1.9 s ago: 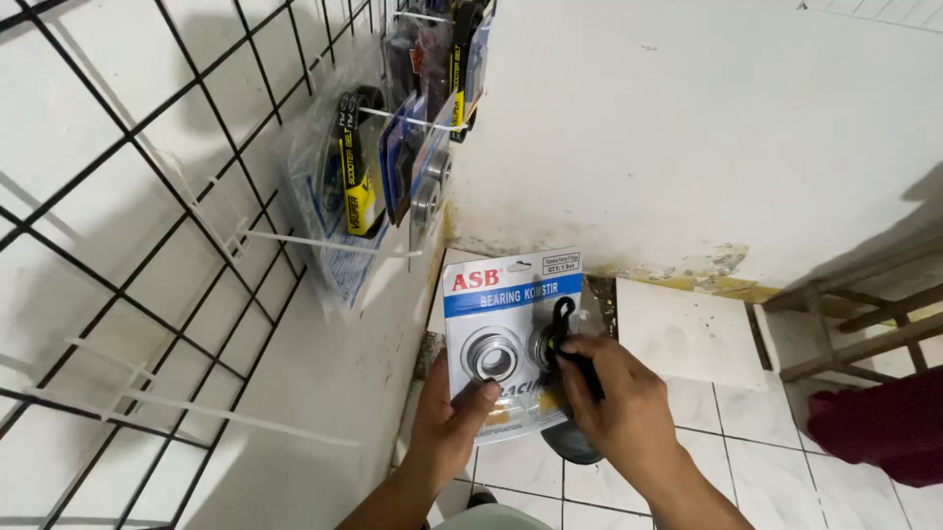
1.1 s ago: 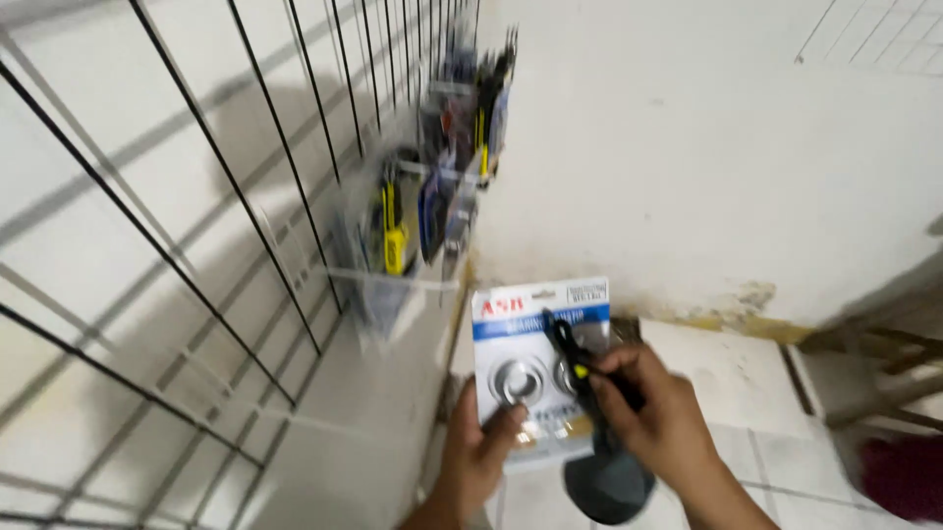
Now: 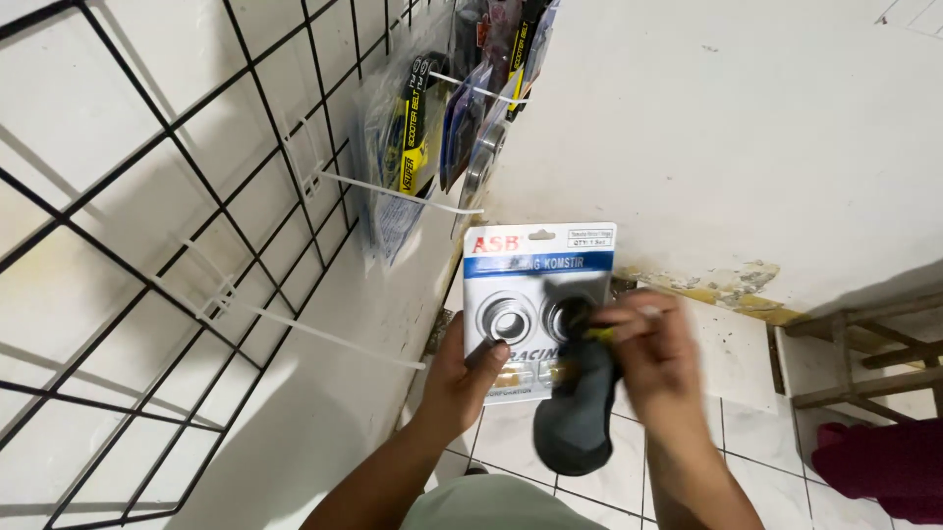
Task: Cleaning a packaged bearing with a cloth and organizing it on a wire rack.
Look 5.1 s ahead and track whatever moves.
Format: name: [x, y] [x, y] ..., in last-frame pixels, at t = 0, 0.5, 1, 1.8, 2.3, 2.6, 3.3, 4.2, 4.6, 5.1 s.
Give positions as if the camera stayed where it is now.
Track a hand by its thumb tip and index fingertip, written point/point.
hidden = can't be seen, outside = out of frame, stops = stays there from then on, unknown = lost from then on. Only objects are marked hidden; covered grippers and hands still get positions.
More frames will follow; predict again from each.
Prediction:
ASB bearing blister pack: [536, 312] [536, 321] [554, 342] [527, 331] [529, 324] [525, 313] [541, 323] [532, 324] [534, 327] [533, 308]
yellow and grey cloth: [578, 397] [623, 374] [590, 385] [648, 378] [583, 388] [597, 392] [601, 357] [580, 386] [631, 399] [572, 361]
left hand: [501, 353]/[502, 320] [502, 359]/[494, 306] [515, 384]/[516, 338] [484, 372]/[480, 322] [488, 358]/[492, 322] [485, 326]/[492, 319] [504, 349]/[507, 318] [488, 354]/[490, 309] [485, 351]/[489, 306] [489, 336]/[494, 308]
right hand: [614, 331]/[627, 300] [681, 354]/[729, 332] [563, 381]/[594, 335] [718, 359]/[734, 322] [592, 356]/[591, 358] [664, 320]/[682, 315] [611, 310]/[616, 296] [588, 354]/[600, 322] [683, 359]/[697, 335] [554, 355]/[573, 319]

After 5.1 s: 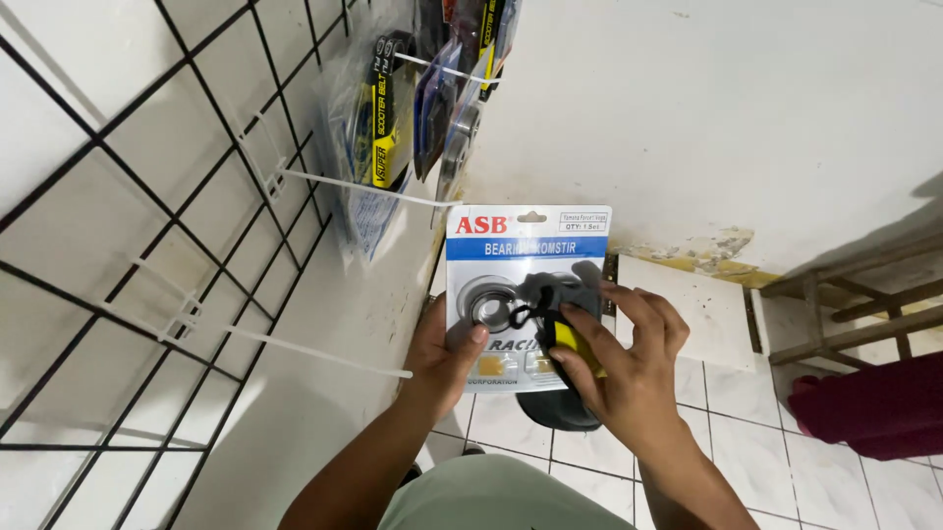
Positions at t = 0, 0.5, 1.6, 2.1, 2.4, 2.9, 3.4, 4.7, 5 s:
ASB bearing blister pack: [525, 300] [528, 304] [558, 328] [572, 333] [561, 322] [546, 310] [572, 352] [552, 330] [546, 325]
yellow and grey cloth: [569, 353] [566, 370] [643, 327] [596, 336] [602, 324] [628, 316] [686, 281] [654, 329] [634, 307]
left hand: [482, 333]/[485, 303] [485, 336]/[484, 299] [521, 354]/[526, 310] [535, 361]/[542, 320] [520, 349]/[525, 307] [500, 338]/[503, 297] [535, 363]/[540, 333] [511, 355]/[517, 310] [502, 354]/[507, 311]
right hand: [550, 348]/[567, 310] [554, 342]/[571, 321] [641, 245]/[652, 228] [539, 252]/[546, 227] [559, 240]/[582, 231] [625, 240]/[639, 240] [535, 328]/[513, 298] [585, 262]/[597, 254] [612, 257]/[619, 261]

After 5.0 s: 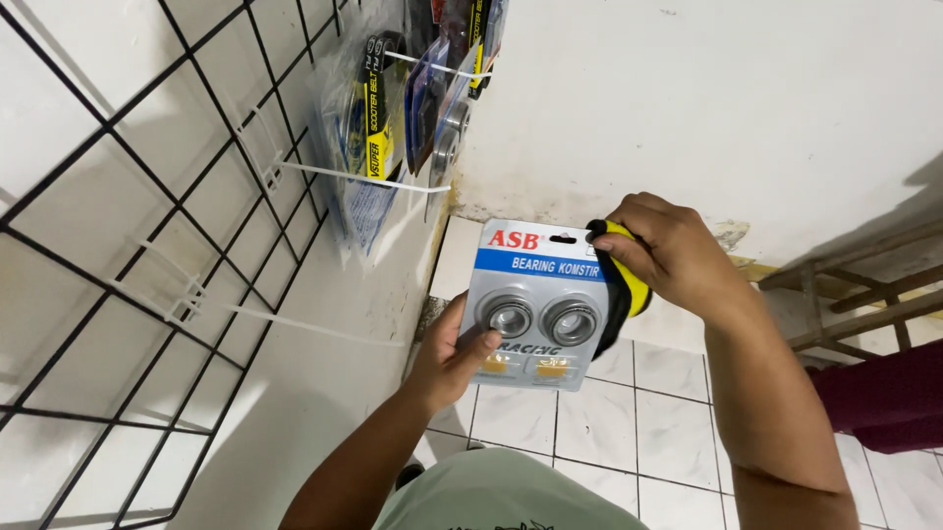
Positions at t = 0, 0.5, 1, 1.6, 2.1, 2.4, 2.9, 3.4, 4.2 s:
ASB bearing blister pack: [539, 309] [512, 285] [516, 276] [524, 252] [526, 242] [547, 265] [538, 271] [533, 244] [516, 233]
yellow and grey cloth: [623, 286] [604, 306] [581, 342] [558, 372] [556, 389] [622, 328] [593, 325] [558, 363] [549, 349]
left hand: [497, 338]/[501, 297] [472, 317]/[470, 277] [478, 312]/[473, 271] [489, 289]/[479, 246] [492, 276]/[481, 234] [506, 293]/[502, 253] [497, 303]/[494, 262] [495, 279]/[482, 233] [502, 284]/[458, 236]
right hand: [600, 237]/[607, 242] [637, 202]/[629, 243] [582, 240]/[585, 276] [589, 292]/[584, 324] [592, 316]/[594, 356] [691, 247]/[658, 250] [610, 224]/[602, 258] [595, 286]/[576, 305] [625, 279]/[590, 290]

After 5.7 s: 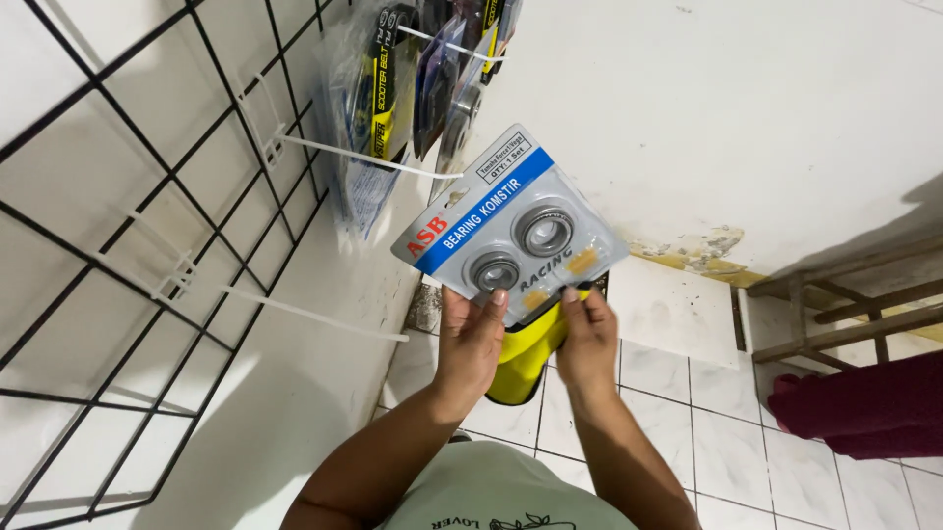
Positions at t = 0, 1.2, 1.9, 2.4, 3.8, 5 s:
yellow and grey cloth: [528, 346] [506, 388] [556, 336] [538, 350] [562, 334] [512, 382]
right hand: [572, 289]/[564, 293] [528, 319]/[518, 328] [622, 269]/[610, 276] [589, 279]/[578, 282] [633, 264]/[626, 269] [529, 329]/[525, 330]

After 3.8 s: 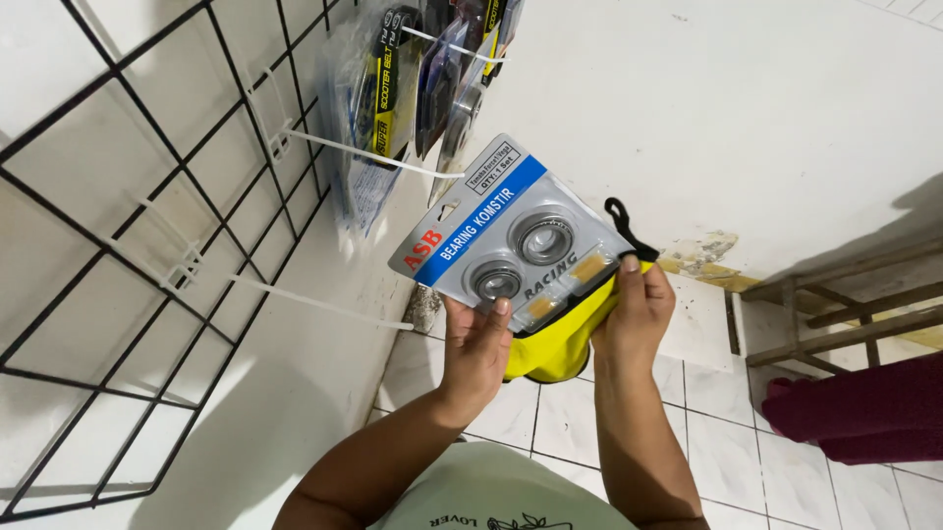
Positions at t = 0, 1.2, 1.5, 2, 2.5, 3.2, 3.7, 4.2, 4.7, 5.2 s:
ASB bearing blister pack: [516, 244] [518, 228] [520, 238] [516, 249] [516, 247] [521, 257] [543, 268] [538, 297] [518, 280] [514, 272]
yellow and grey cloth: [563, 333] [513, 380] [532, 359] [603, 340] [561, 361] [551, 361] [564, 353] [588, 322] [549, 370] [559, 361]
left hand: [512, 297]/[476, 256] [515, 289]/[473, 245] [510, 294]/[476, 247] [492, 289]/[477, 246] [489, 282]/[453, 225] [496, 292]/[436, 224] [506, 290]/[473, 211] [499, 321]/[475, 252] [483, 299]/[436, 232] [491, 292]/[444, 224]
right hand: [634, 263]/[627, 268] [530, 327]/[526, 328] [577, 304]/[572, 300] [698, 272]/[687, 289] [631, 296]/[615, 304] [585, 307]/[579, 304] [602, 284]/[590, 274] [638, 248]/[626, 246] [573, 298]/[564, 309] [600, 311]/[596, 323]

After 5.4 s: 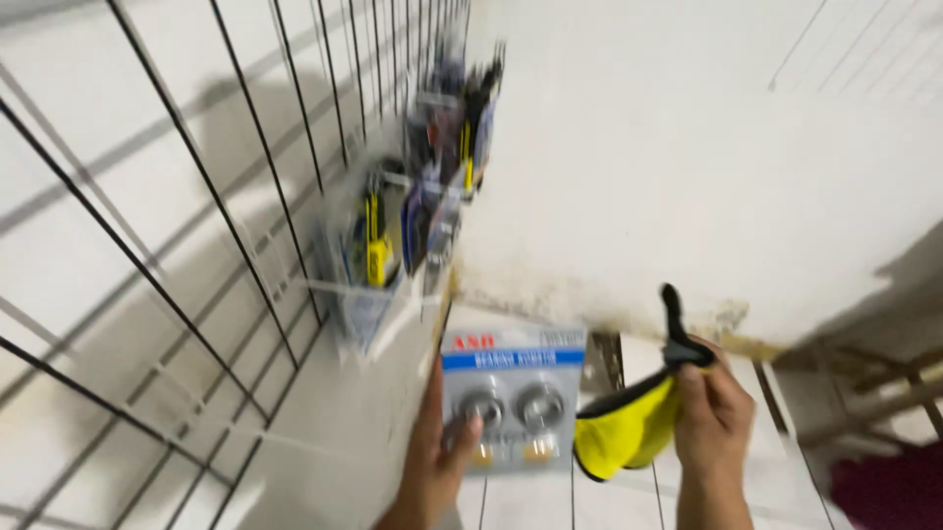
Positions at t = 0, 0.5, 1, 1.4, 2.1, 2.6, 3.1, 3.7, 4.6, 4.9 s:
ASB bearing blister pack: [513, 400] [524, 437] [543, 446] [533, 438] [546, 345] [505, 362] [496, 375] [502, 391] [530, 421] [518, 400]
yellow and grey cloth: [631, 424] [604, 449] [622, 442] [625, 436] [572, 452] [559, 443] [562, 457] [560, 472] [569, 458] [561, 467]
left hand: [476, 425]/[447, 363] [481, 454]/[466, 385] [507, 454]/[505, 383] [494, 452]/[484, 378] [486, 450]/[494, 375] [494, 412]/[468, 368] [497, 413]/[452, 369] [497, 421]/[462, 387] [512, 438]/[494, 399] [505, 425]/[482, 389]
right hand: [682, 372]/[670, 357] [567, 373]/[563, 365] [531, 379]/[534, 365] [549, 372]/[557, 375] [638, 350]/[616, 359] [629, 368]/[608, 371] [596, 387]/[576, 383] [577, 403]/[558, 398] [597, 351]/[566, 358] [578, 368]/[560, 381]

